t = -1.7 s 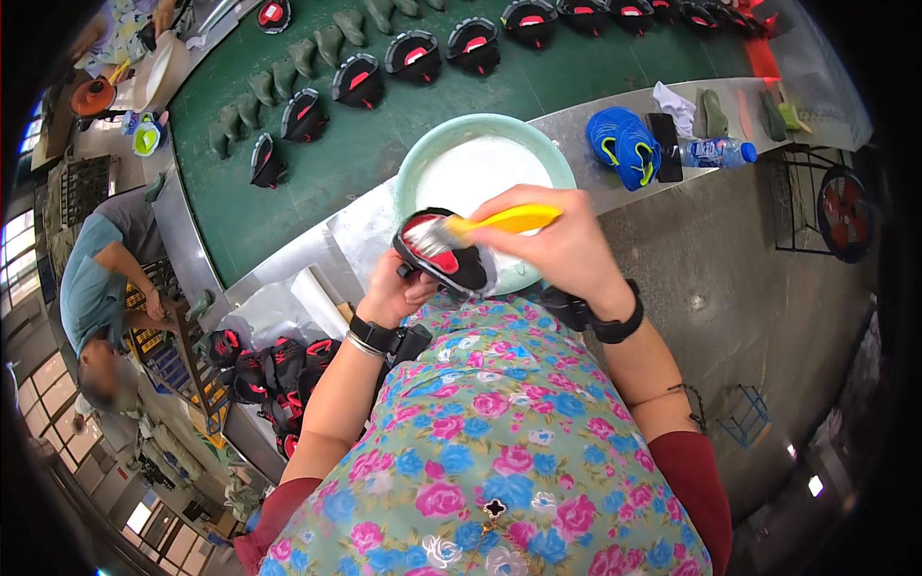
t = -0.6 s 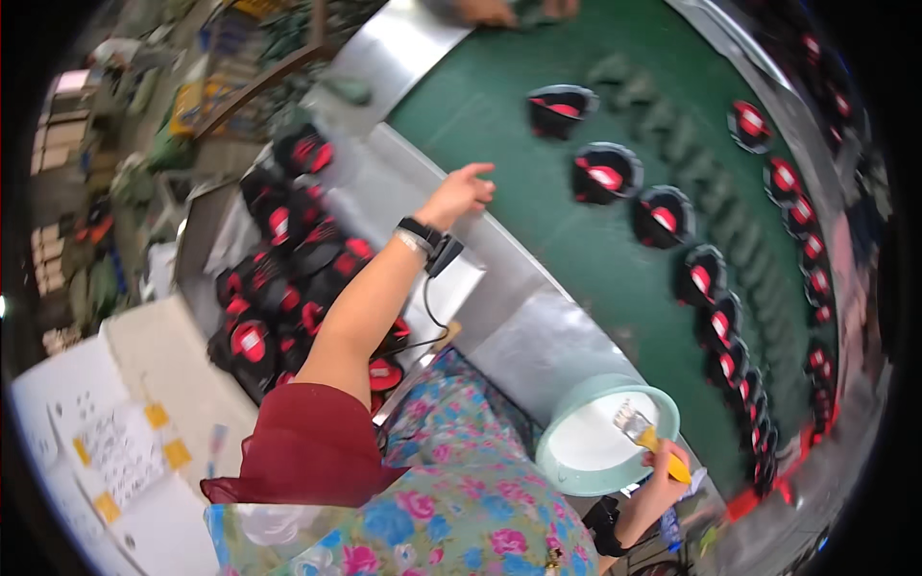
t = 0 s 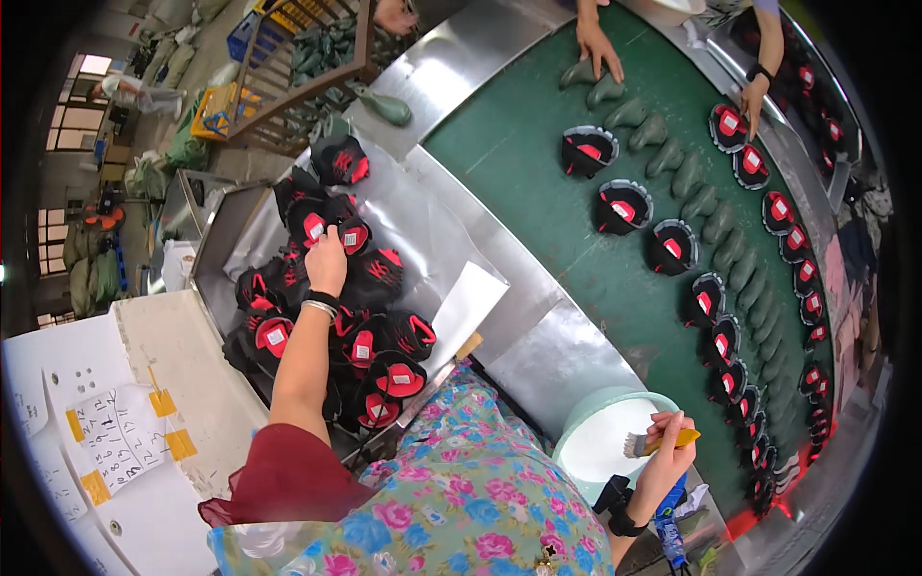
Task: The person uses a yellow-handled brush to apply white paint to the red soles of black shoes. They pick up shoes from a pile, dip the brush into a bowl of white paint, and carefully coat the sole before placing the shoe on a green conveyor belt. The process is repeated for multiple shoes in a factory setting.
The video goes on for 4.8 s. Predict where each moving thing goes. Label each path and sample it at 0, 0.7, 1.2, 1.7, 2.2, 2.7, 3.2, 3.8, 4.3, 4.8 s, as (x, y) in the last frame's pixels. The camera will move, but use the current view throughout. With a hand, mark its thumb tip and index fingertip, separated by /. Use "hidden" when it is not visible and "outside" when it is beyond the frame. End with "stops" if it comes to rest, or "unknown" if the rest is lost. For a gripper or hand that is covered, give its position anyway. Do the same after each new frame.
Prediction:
yellow-handled brush: (660, 441) (582, 508) (594, 518) (612, 463) (634, 500) (619, 518) (655, 504) (640, 475) (655, 444) (648, 472)
black and red shoe upper: (310, 225) (619, 470) (594, 501) (568, 467) (590, 465) (621, 455) (592, 464) (561, 168) (585, 142) (585, 142)
black and red shoe upper: hidden hidden hidden hidden hidden hidden hidden hidden (360, 276) (381, 261)
left hand: (342, 240)/(334, 227) (620, 396)/(646, 372) (549, 476)/(595, 450) (549, 453)/(576, 437) (583, 448)/(604, 432) (607, 444)/(630, 429) (603, 441)/(603, 455) (544, 187)/(535, 158) (435, 257)/(423, 225) (393, 269)/(368, 244)
right hand: (680, 414)/(662, 425) (588, 496)/(590, 492) (582, 521)/(588, 509) (609, 462)/(614, 461) (629, 502)/(635, 498) (629, 517)/(621, 516) (647, 509)/(651, 504) (649, 478)/(646, 479) (691, 432)/(674, 435) (669, 450)/(650, 452)

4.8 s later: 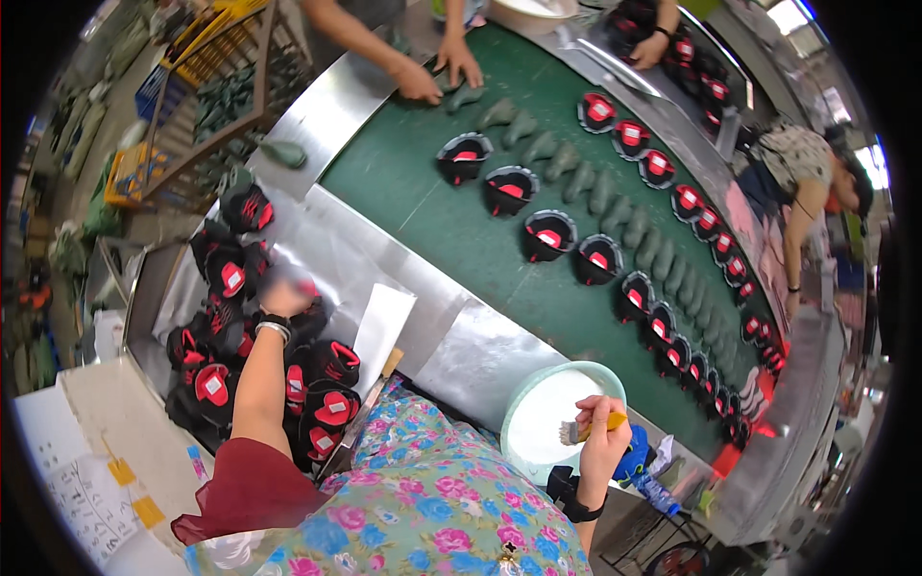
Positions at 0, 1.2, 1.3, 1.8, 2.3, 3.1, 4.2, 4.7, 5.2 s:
yellow-handled brush: (591, 426) (588, 460) (572, 453) (588, 465) (581, 491) (584, 468) (584, 410) (578, 423) (570, 465)
black and red shoe upper: (295, 300) (484, 477) (490, 473) (534, 442) (564, 434) (525, 447) (472, 159) stops
black and red shoe upper: hidden hidden hidden hidden hidden hidden (276, 326) (390, 305) (560, 421)
left hand: (308, 306)/(281, 287) (449, 465)/(481, 454) (447, 456)/(483, 444) (511, 422)/(533, 403) (538, 423)/(559, 401) (518, 419)/(523, 424) (279, 317)/(263, 317) (356, 308)/(368, 298) (508, 438)/(553, 390)
right hand: (603, 400)/(586, 409) (589, 449)/(586, 449) (572, 447)/(573, 446) (584, 468)/(592, 459) (588, 484)/(579, 488) (583, 465)/(581, 467) (608, 378)/(591, 399) (543, 417)/(559, 384) (531, 472)/(557, 447)

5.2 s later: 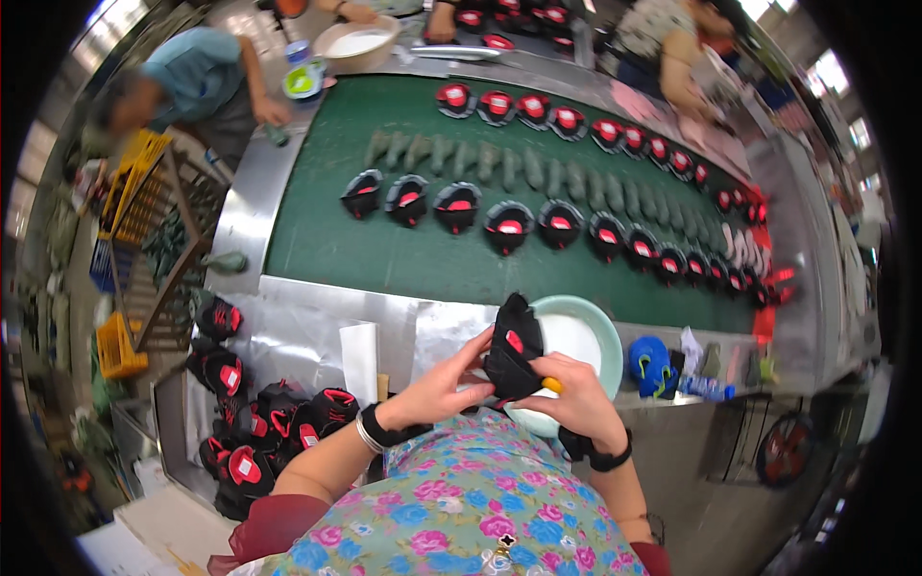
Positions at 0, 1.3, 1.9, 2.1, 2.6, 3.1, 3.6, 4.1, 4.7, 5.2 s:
yellow-handled brush: (552, 384) (590, 390) (608, 404) (628, 390) (592, 371) (572, 365) (565, 358) (571, 368) (559, 380) (510, 345)
black and red shoe upper: (514, 348) (566, 406) (588, 381) (576, 388) (546, 396) (344, 237) (355, 215) stops
left hand: (480, 388)/(494, 326) (517, 395)/(523, 369) (532, 380)/(539, 348) (518, 372)/(531, 369) (508, 371)/(522, 380) (348, 265)/(332, 253) (359, 265)/(358, 262) (111, 394)/(110, 384) outside (117, 347)/(114, 308)
right hand: (518, 409)/(528, 374) (585, 401)/(590, 386) (610, 396)/(610, 401) (630, 384)/(630, 386) (586, 371)/(589, 373) (584, 352)/(582, 363) (575, 348)/(574, 358) (584, 352)/(580, 361) (574, 365)/(569, 370) (512, 327)/(515, 338)

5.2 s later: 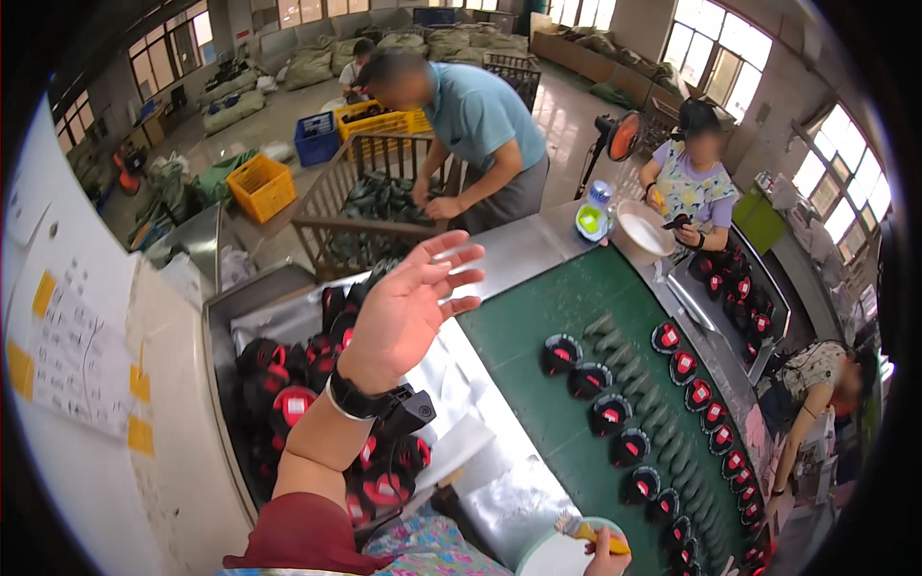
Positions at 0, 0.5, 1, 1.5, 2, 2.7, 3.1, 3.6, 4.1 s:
yellow-handled brush: (592, 534) (580, 514) (605, 511) (643, 561) outside (618, 567) (613, 541) (610, 539) (623, 540)
left hand: (441, 266)/(461, 239) (429, 245)/(430, 214) (298, 425)/(290, 394) (565, 420)/(576, 349) (467, 286)/(473, 259) (365, 225)/(343, 192) (455, 257)/(447, 244) (414, 406)/(416, 402) (278, 471)/(269, 479)
right hand: (606, 525)/(597, 533) (596, 502)/(587, 512) (622, 508)/(611, 514) (657, 563)/(655, 556) outside (632, 567)/(627, 565) (625, 546)/(620, 546) (623, 540)/(616, 539) (644, 540)/(635, 537)

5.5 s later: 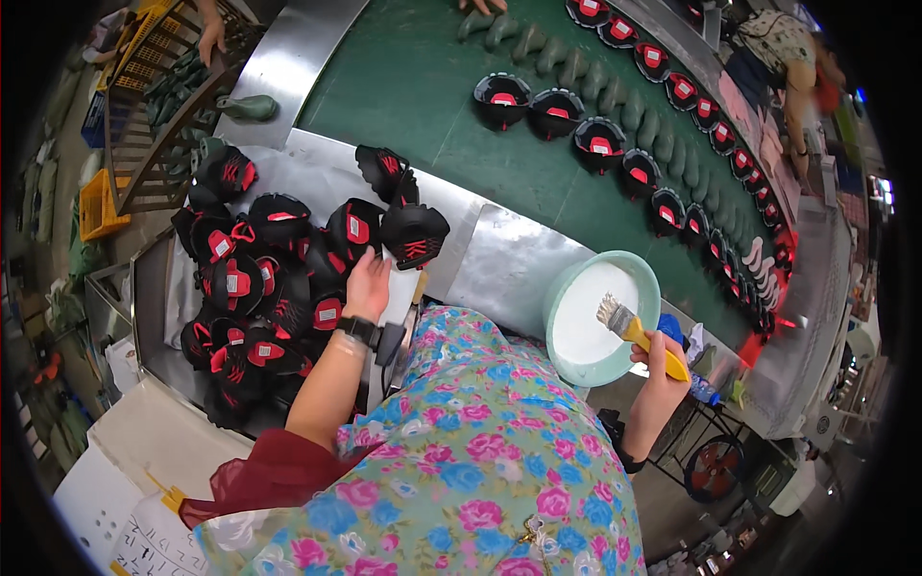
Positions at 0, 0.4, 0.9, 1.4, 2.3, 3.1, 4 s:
yellow-handled brush: (641, 337) (671, 340) (600, 375) (587, 398) (608, 333) (650, 384) (643, 351)
black and red shoe upper: (413, 233) (398, 245) (511, 316) (572, 339) (531, 364) (597, 338) (561, 341)
left hand: (368, 248)/(380, 245) (396, 249)/(374, 223) (500, 290)/(510, 264) (543, 365)/(597, 315) (517, 377)/(522, 349) (586, 355)/(600, 320) (553, 309)/(561, 323)
right hand: (658, 339)/(650, 336) (687, 326)/(671, 330) (558, 395)/(585, 346) (567, 409)/(580, 384) (603, 334)/(606, 329) (653, 381)/(646, 380) (646, 345)/(644, 349)

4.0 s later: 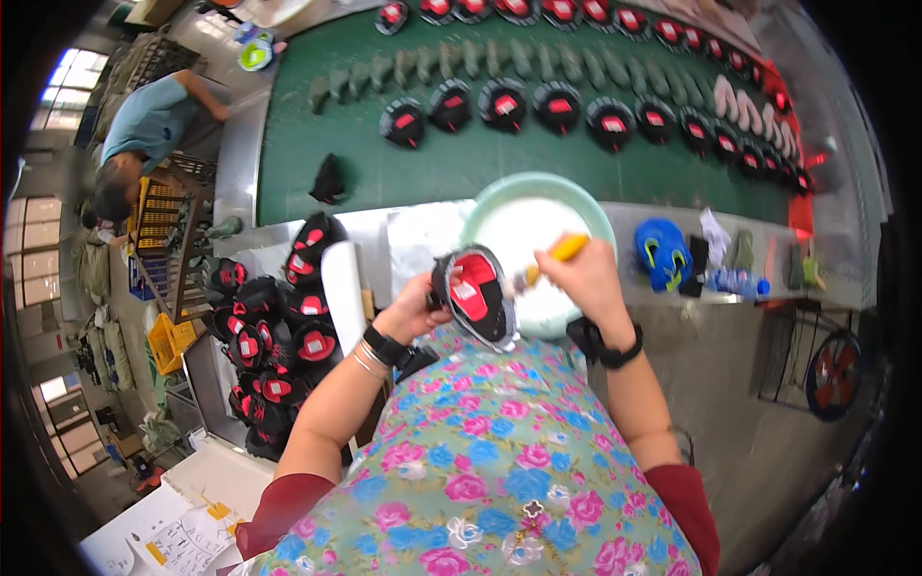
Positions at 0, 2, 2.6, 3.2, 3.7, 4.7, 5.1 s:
yellow-handled brush: (547, 261) (549, 269) (544, 275) (543, 292) (551, 272) (498, 218) (485, 207)
black and red shoe upper: (475, 295) (376, 127) stops
black and red shoe upper: (329, 179) (422, 339) (450, 295) (487, 273) (458, 269) (346, 150) (349, 151)
black and red shoe upper: (316, 236) (316, 236) (316, 236) (316, 236) (316, 236) (316, 236) (296, 227)
left hand: (446, 268)/(459, 277) (408, 325)/(428, 301) (426, 296)/(434, 269) (462, 277)/(471, 243) (437, 243)/(466, 248) (354, 177)/(344, 173) (302, 237)/(298, 240)
right hand: (541, 251)/(551, 259) (531, 262)/(540, 264) (535, 278)/(542, 269) (537, 283)/(549, 295) (541, 274)/(549, 264) (501, 212)/(505, 214) (481, 184)/(479, 197)

